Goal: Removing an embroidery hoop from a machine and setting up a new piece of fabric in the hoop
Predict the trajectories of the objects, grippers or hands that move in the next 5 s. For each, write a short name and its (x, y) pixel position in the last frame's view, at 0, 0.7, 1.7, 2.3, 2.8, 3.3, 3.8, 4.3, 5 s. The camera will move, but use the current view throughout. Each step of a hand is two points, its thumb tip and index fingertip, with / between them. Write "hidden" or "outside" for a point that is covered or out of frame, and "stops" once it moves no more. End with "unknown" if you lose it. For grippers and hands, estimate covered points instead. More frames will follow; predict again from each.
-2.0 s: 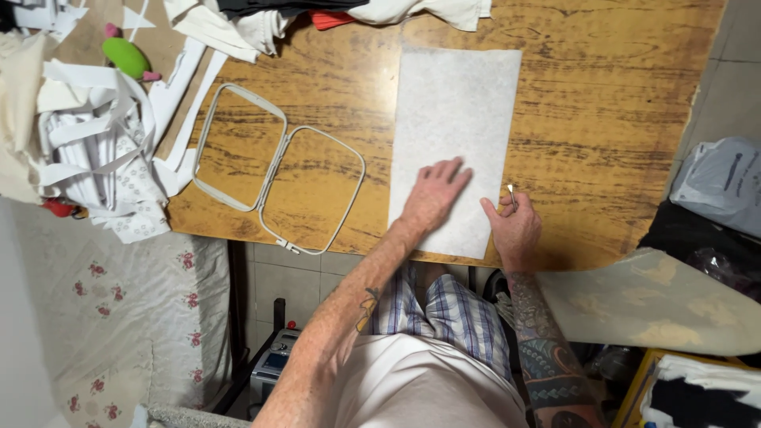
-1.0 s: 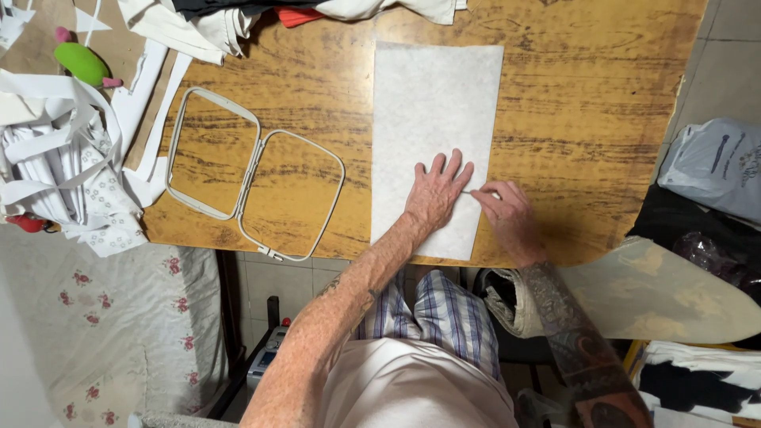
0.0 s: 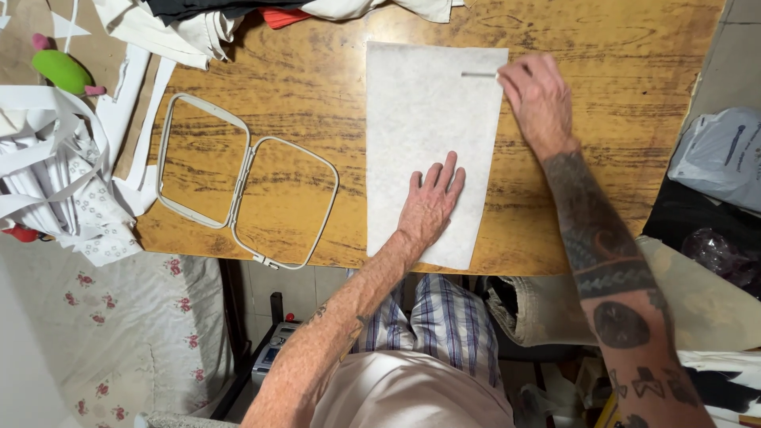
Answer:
small white-handled screwdriver: (490, 75) (474, 106) (464, 240) (471, 264) (486, 169) (541, 24) (591, 159) stops
white stabilizer fabric sheet: (430, 155) (430, 155) (430, 155) (430, 155) (430, 155) (430, 155) (430, 155) (431, 162) (521, 157)
outer embroidery hoop with screw: (284, 203) (284, 203) (284, 203) (284, 203) (284, 203) (284, 203) (284, 203) (310, 213) (383, 188)
left hand: (442, 216)/(461, 168) (444, 223)/(462, 171) (441, 218)/(459, 170) (438, 221)/(458, 169) (438, 231)/(464, 162) (440, 228)/(456, 157) (223, 200)/(222, 186) (264, 217)/(256, 202) (343, 203)/(336, 190)
right hand: (501, 79)/(505, 74) (490, 114)/(484, 106) (485, 247)/(469, 240) (479, 273)/(468, 267) (495, 176)/(483, 169) (567, 22)/(570, 18) (591, 170)/(603, 157) (442, 260)/(476, 235) (546, 244)/(560, 227)

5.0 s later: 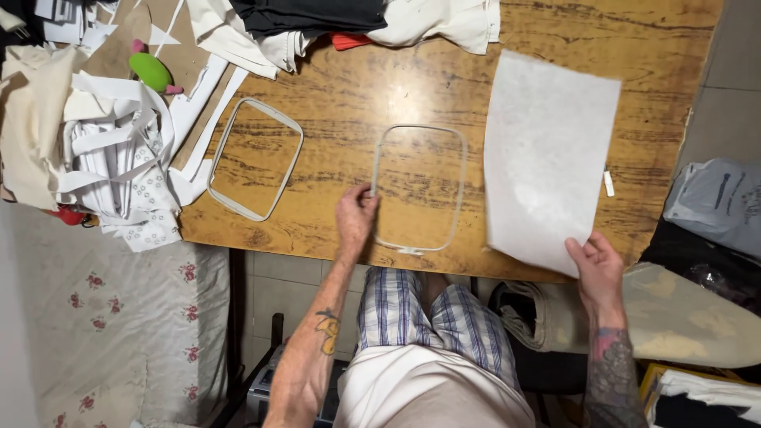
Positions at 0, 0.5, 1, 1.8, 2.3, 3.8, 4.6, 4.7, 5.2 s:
white stabilizer fabric sheet: (547, 164) (462, 176) (462, 175) stops
inner embroidery hoop frame: (256, 159) (256, 159) (256, 159) (256, 159) (256, 159) (468, 176) (469, 181) (469, 181) (462, 182)
left hand: (380, 201)/(374, 189) (412, 174)/(409, 177) (412, 183)/(404, 175) (412, 184)/(404, 177) (389, 183)/(381, 174) (429, 189)/(420, 165) (432, 165)/(414, 132) (432, 167)/(407, 134) (421, 167)/(416, 158)
right hand: (570, 241)/(582, 228) (489, 248)/(499, 237) (502, 209)/(513, 202) (502, 207)/(512, 202) (506, 210)/(520, 202) (503, 216)/(517, 200) (510, 186)/(522, 163) (512, 185)/(521, 163) (509, 183)/(515, 166)

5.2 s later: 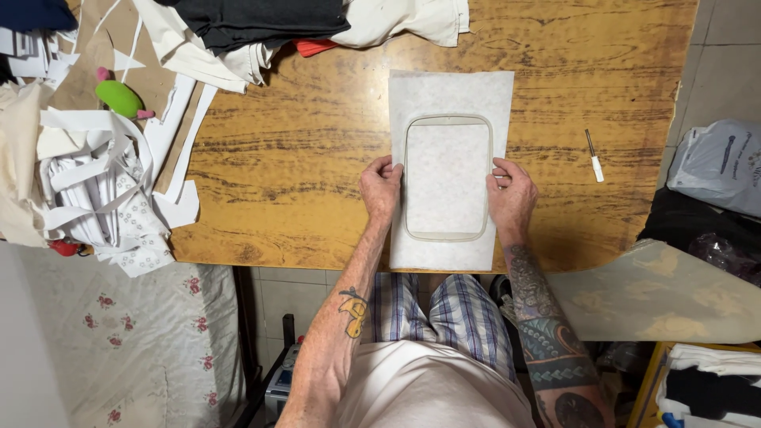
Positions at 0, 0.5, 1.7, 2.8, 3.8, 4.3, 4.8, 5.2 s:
left hand: (401, 169)/(395, 160) (404, 166)/(397, 159) (402, 168)/(394, 160) (407, 161)/(412, 118) (435, 232)/(440, 236) (434, 228)/(435, 233) (422, 187)/(429, 166) (399, 170)/(411, 122)
right hand: (490, 179)/(495, 160) (491, 177)/(494, 161) (487, 180)/(495, 171) (488, 175)/(492, 131) (487, 171)/(490, 127) (488, 172)/(490, 127) (492, 184)/(493, 133) (493, 184)/(494, 124)

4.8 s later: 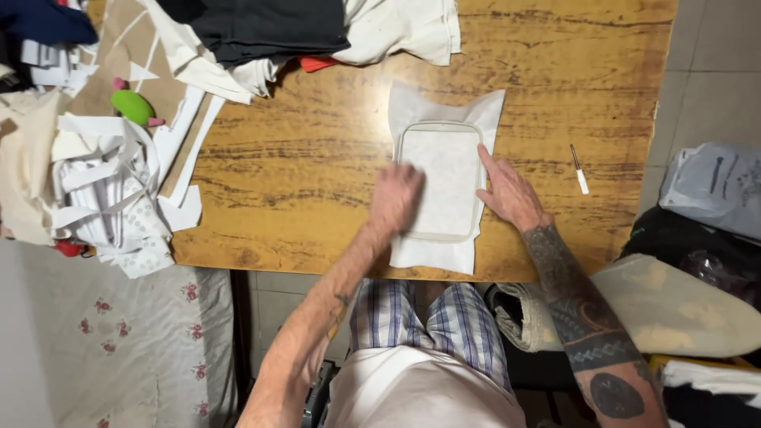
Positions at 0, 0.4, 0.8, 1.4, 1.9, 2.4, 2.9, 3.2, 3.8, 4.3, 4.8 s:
small white-handled screwdriver: (579, 170) (579, 170) (579, 170) (579, 170) (579, 170) (579, 170) (514, 272) (441, 315) (432, 292) stops
white stabilizer fabric sheet: (440, 181) (441, 183) (442, 183) (426, 190) (425, 196) (410, 206) (404, 223) stops
inner embroidery hoop frame: (440, 181) (441, 183) (440, 183) (426, 190) (425, 196) (409, 207) (402, 228) stops
left hand: (414, 197)/(420, 177) (392, 179)/(404, 135) (403, 163)/(406, 146) (386, 209)/(369, 173) (384, 227)/(376, 217) (399, 307)/(403, 271) (403, 286)/(394, 284) (405, 284)/(407, 281) (392, 292)/(408, 278) (394, 293)/(407, 278) (407, 292)/(407, 275)
right hand: (480, 194)/(480, 146) (481, 195)/(481, 138) (480, 195)/(480, 137) (460, 222)/(479, 195) (456, 237)/(468, 227) (576, 188)/(607, 172) (502, 270)/(506, 268) (445, 317)/(441, 309) (439, 293)/(435, 293) (440, 293)/(435, 293) (434, 298)/(432, 287)

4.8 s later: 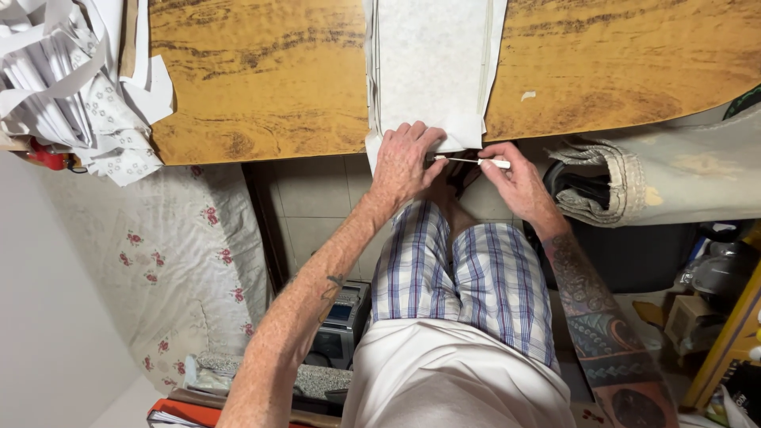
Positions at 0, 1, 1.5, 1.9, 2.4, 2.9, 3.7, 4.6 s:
left hand: (444, 163)/(442, 139) (435, 166)/(440, 139) (432, 167)/(438, 140) (418, 167)/(436, 141) stops
right hand: (482, 163)/(478, 150) (481, 165)/(481, 161) (478, 165)/(479, 162) (482, 159)/(477, 164) (481, 159)/(476, 168) (479, 160)/(476, 182) (477, 164)/(475, 163) (482, 151)/(476, 173)

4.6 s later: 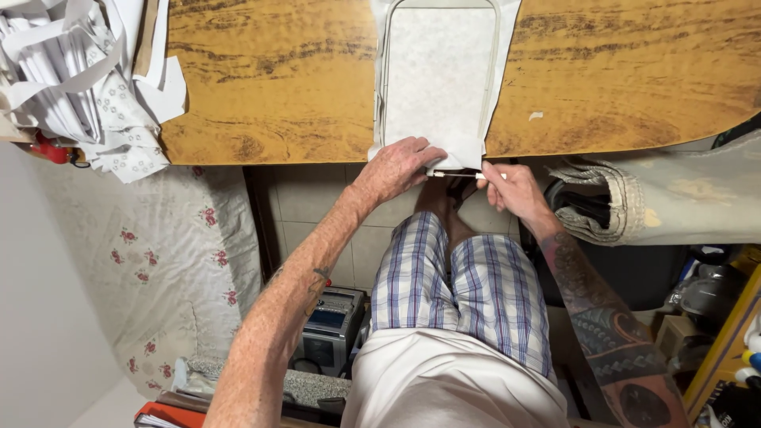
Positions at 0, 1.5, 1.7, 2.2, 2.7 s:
small white-handled screwdriver: (476, 176) (587, 107) (597, 87) (638, 47) (638, 47)
white stabilizer fabric sheet: (439, 77) (437, 58) (439, 61) (440, 68) (444, 71)
left hand: (422, 178)/(440, 155) (428, 168)/(442, 131) (419, 167)/(426, 160) (392, 62)/(356, 41) (389, 14)/(379, 16)
right hand: (487, 166)/(481, 187) (586, 112)/(596, 103) (592, 95)/(604, 86) (508, 50)/(545, 28) (500, 13)/outside

